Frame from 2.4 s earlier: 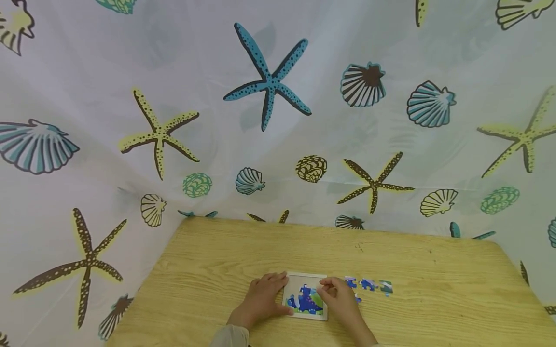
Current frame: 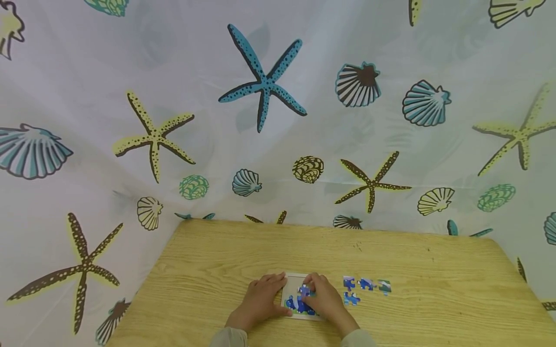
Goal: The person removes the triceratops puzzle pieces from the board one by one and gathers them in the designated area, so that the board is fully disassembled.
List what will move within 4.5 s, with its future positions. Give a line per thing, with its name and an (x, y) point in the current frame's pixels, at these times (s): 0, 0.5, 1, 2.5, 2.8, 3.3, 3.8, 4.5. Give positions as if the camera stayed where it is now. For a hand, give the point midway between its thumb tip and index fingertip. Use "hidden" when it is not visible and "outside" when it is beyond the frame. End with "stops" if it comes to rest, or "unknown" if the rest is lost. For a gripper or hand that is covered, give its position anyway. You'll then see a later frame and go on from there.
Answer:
dark blue center puzzle piece: (304, 292) (304, 291) (305, 292) (367, 300) stops
right hand: (286, 279) (287, 278) (289, 277) (347, 280) (349, 281) (349, 280) (348, 279) (316, 277)

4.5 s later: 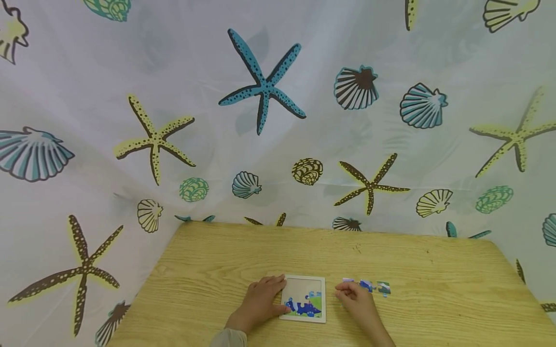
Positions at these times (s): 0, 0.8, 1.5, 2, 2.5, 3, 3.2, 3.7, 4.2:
light blue and green edge puzzle piece: (315, 298) (315, 298) (312, 296) (315, 296) (315, 295) (319, 294) (325, 293) (346, 295) (375, 298)
right hand: (315, 278) (293, 283) (292, 286) (292, 284) (292, 283) (299, 282) (305, 280) (323, 281) (349, 285)

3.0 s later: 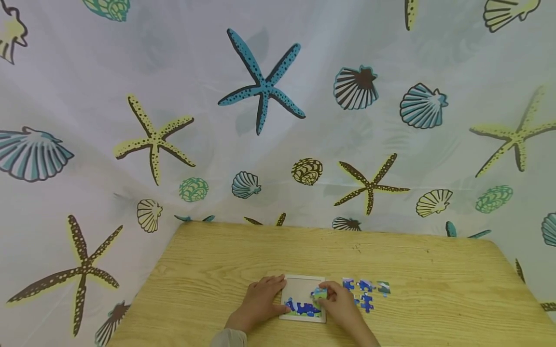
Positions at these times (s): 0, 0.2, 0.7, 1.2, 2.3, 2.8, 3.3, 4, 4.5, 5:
light blue and green edge puzzle piece: (319, 294) (325, 293) (345, 295) (374, 298) (384, 304) stops
right hand: (299, 282) (305, 280) (323, 281) (348, 284) (359, 289) (361, 288) (347, 283) (303, 275) (284, 283) (276, 290)

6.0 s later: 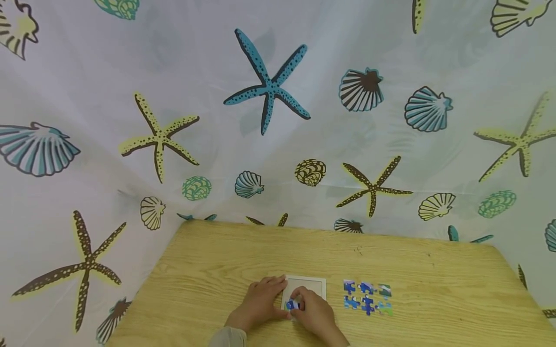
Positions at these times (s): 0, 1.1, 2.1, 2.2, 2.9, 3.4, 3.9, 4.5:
blue and dark green corner puzzle piece: (292, 306) (299, 304) (352, 318) stops
right hand: (276, 292) (286, 284) (332, 298) (333, 299) (334, 300) (335, 299) (319, 292) (299, 282)

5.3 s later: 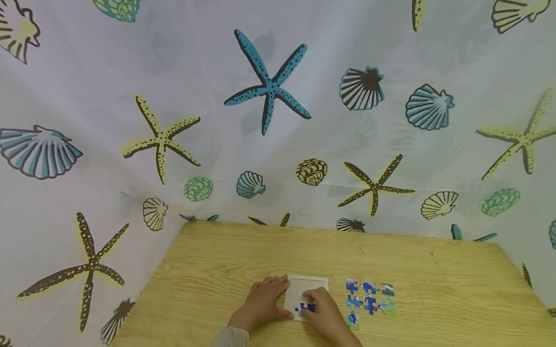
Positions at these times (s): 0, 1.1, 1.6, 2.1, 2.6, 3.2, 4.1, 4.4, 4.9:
dark blue edge puzzle piece: (304, 308) (305, 308) (307, 308) (318, 305) (351, 311) (373, 323) stops
right hand: (286, 291) (286, 294) (290, 289) (302, 284) (331, 291) (350, 301) (353, 298) (348, 295) (326, 291)

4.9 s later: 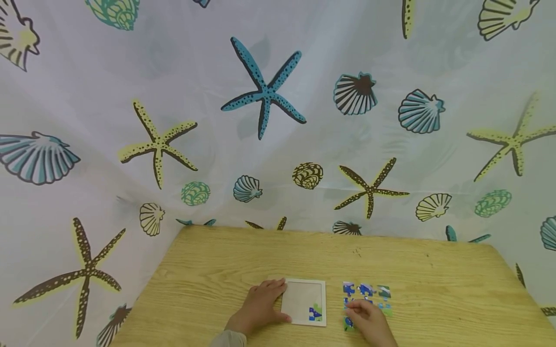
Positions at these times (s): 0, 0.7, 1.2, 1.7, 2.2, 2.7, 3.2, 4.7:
blue and lime green corner puzzle piece: (315, 313) (315, 313) (315, 311) (315, 310) (316, 312) (315, 312) (333, 313) (389, 327)
right hand: (324, 293) (296, 294) (294, 295) (293, 296) (296, 293) (297, 293) (314, 292) (364, 306)

